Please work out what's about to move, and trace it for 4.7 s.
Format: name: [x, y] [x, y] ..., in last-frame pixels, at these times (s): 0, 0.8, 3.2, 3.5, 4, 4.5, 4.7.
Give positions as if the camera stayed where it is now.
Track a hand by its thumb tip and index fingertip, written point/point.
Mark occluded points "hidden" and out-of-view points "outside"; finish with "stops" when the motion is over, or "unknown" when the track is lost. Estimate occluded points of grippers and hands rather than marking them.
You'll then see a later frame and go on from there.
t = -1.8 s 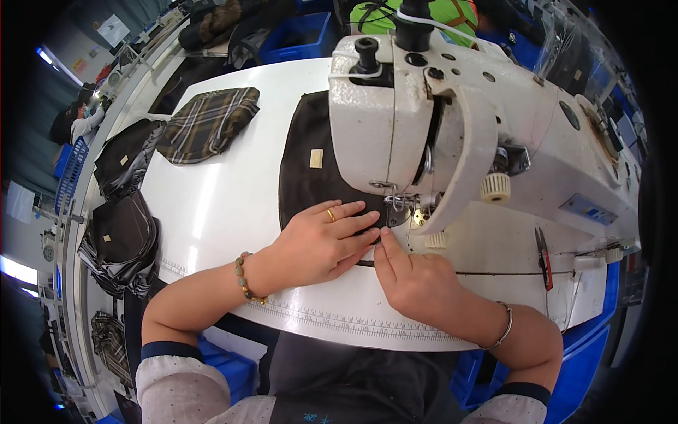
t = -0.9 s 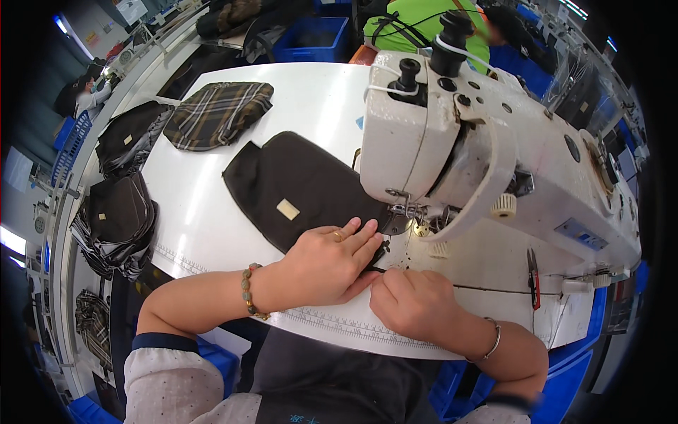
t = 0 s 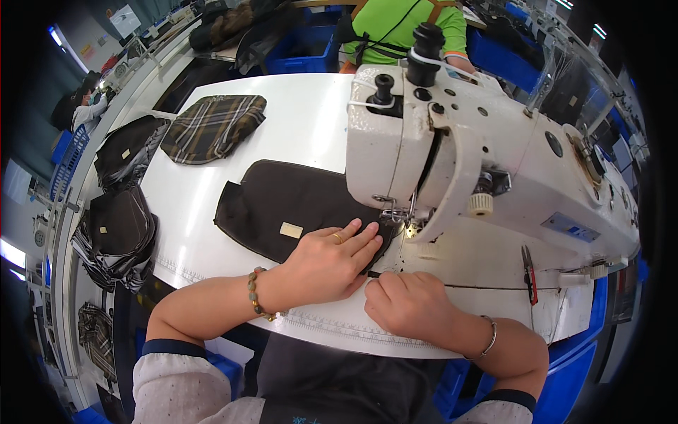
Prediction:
dark fabric panel with small label: [300, 212] [507, 381] outside stops
left hand: [353, 272]/[374, 241] [317, 319]/[326, 303] unknown
right hand: [379, 290]/[388, 298] [541, 422]/[541, 419] [478, 196]/[478, 200] [471, 209]/[469, 208] [462, 209]/[463, 210] [423, 290]/[431, 294] [459, 368]/[464, 370]

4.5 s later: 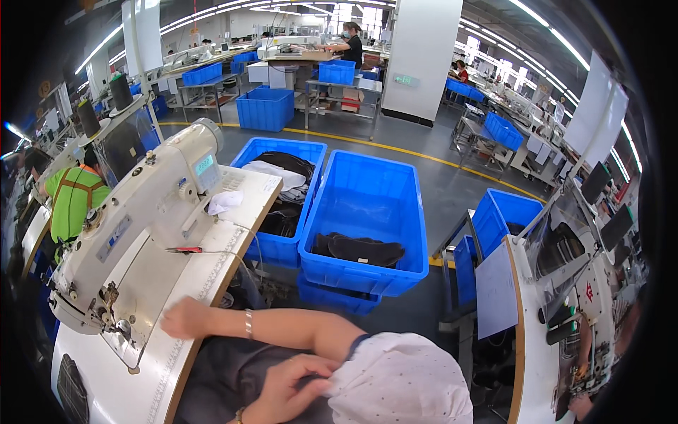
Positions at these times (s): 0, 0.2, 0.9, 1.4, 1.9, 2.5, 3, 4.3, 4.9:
left hand: [331, 381]/[327, 369] [369, 393]/[372, 360] outside/[432, 369] [400, 410]/[415, 365] [377, 354]/[385, 336] [370, 348]/[364, 346] [301, 350]/[289, 348] [142, 361]/[130, 346] [146, 371]/[137, 352]
right hand: [173, 329]/[178, 324] [239, 316]/[246, 312] [318, 217]/[323, 212] [335, 197]/[333, 201] [339, 220]/[335, 222] [335, 211]/[336, 215] [333, 200]/[333, 204] [147, 352]/[141, 351] [153, 351]/[149, 349]

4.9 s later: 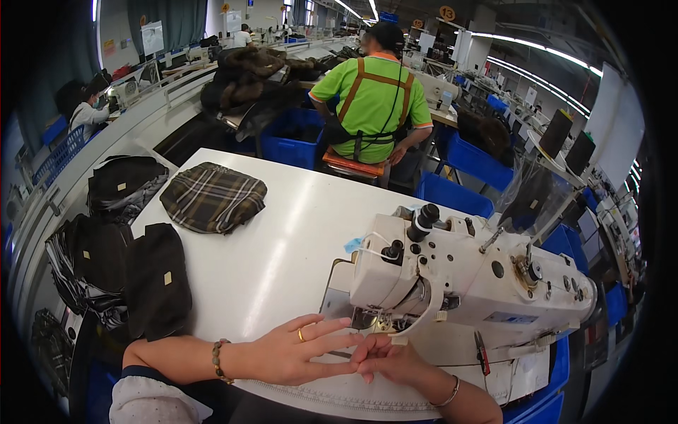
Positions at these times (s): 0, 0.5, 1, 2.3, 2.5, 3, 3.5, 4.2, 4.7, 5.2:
dark fabric panel with small label: [158, 281] [158, 281] [158, 281] [158, 281] [158, 281] [158, 281] [162, 290] [173, 352] [270, 363] [270, 407]
plaid fabric panel: [213, 197] [213, 197] [213, 197] [207, 195] [211, 191] [258, 260] [284, 331] [288, 349] [327, 325] [313, 353]
left hand: [326, 370]/[355, 365] [326, 363]/[352, 356] [327, 353]/[355, 347] [244, 221]/[241, 206] [244, 210]/[237, 207] [278, 309]/[264, 306] [173, 254]/[152, 235] [169, 323]/[165, 301] [307, 348]/[300, 336] [272, 404]/[264, 395]
right hand: [356, 365]/[356, 359] [354, 358]/[355, 352] [358, 354]/[363, 348] [346, 354]/[348, 355] [346, 355]/[347, 357] [348, 344]/[339, 336] [346, 355]/[345, 326] [342, 357]/[332, 345] [343, 368]/[345, 365] [336, 379]/[354, 375]

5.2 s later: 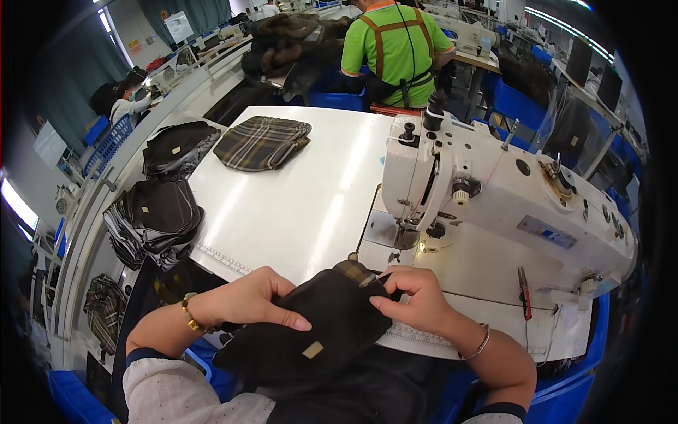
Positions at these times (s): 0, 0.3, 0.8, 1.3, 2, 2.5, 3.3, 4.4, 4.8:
dark fabric panel with small label: [307, 329] [331, 309] [337, 295] [334, 292] [335, 293] [338, 297] [334, 283] [327, 292] [326, 290]
left hand: [308, 321]/[303, 315] [340, 295]/[341, 290] [369, 283]/[361, 276] [372, 283]/[365, 277] [374, 281]/[374, 277] [376, 283]/[376, 275] [369, 256]/[364, 257] [366, 258]/[358, 259] [368, 253]/[360, 253]
right hand: [374, 299]/[392, 297] [377, 302]/[390, 299] [385, 281]/[396, 280] [390, 284]/[402, 285] [389, 282]/[396, 283] [385, 286]/[392, 286] [387, 280]/[394, 282] [381, 285]/[389, 292] [382, 286]/[384, 286]

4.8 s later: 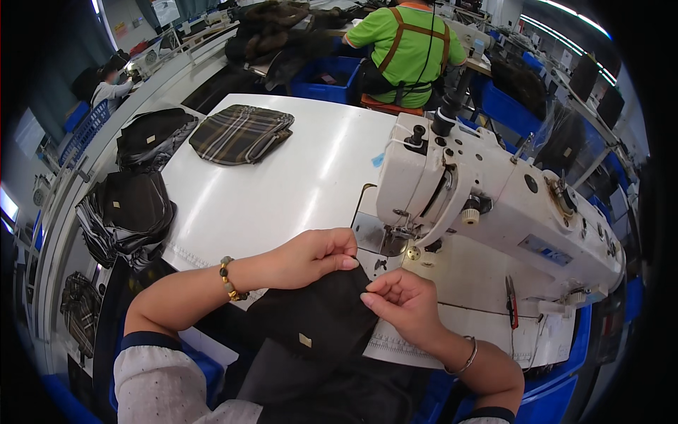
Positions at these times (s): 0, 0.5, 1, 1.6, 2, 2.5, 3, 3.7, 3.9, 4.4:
dark fabric panel with small label: [315, 315] [297, 306] [303, 281] [315, 251] [319, 240] [314, 230] [314, 229] [308, 233] [308, 232] [316, 226]
plaid fabric panel: hidden hidden hidden [291, 289] [296, 277] [307, 275] [306, 273] [281, 271] [281, 271] [308, 266]
left hand: [355, 261]/[345, 260] [355, 297]/[346, 293] [373, 237]/[372, 229] [377, 220]/[391, 211] [370, 202]/[376, 192] outside outside unknown
right hand: [369, 296]/[371, 296] [366, 323]/[352, 319] [383, 281]/[377, 267] [394, 270]/[385, 252] [384, 269]/[383, 251] [392, 267]/[388, 248] [394, 267]/[388, 246] [372, 260]/[372, 245] [370, 259]/[370, 240] [379, 267]/[379, 266]

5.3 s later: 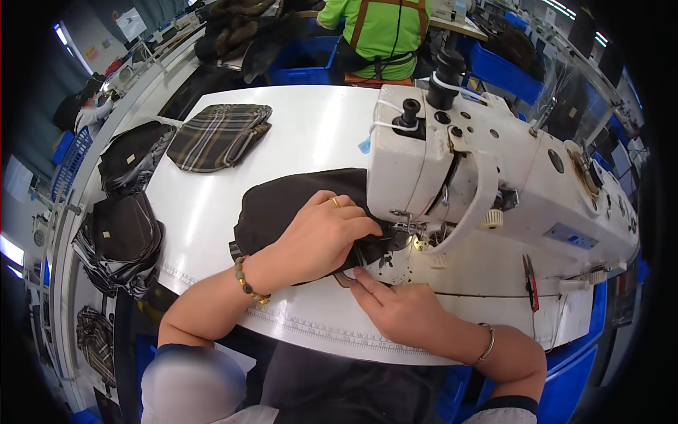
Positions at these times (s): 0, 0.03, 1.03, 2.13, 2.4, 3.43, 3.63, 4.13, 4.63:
dark fabric panel with small label: [302, 217] [302, 217] [303, 233] [302, 233] [302, 232] [282, 224] [255, 177] [259, 264] [509, 346]
plaid fabric panel: [360, 254] [360, 254] [365, 268] hidden hidden [317, 281] [302, 278] [305, 274] [308, 268]
left hand: [350, 236]/[374, 232] [350, 236]/[373, 232] [368, 253]/[380, 244] [367, 258]/[377, 250] [364, 269]/[373, 258] [347, 233]/[354, 222] [256, 174]/[262, 164] [297, 376]/[321, 373] [329, 348]/[312, 286]
right hand: [375, 299]/[357, 282] [373, 299]/[354, 281] [379, 294]/[373, 276] [385, 289]/[382, 274] [387, 291]/[381, 274] [389, 284]/[384, 272] [390, 282]/[386, 271] [404, 321]/[374, 301] [554, 391]/[553, 380]

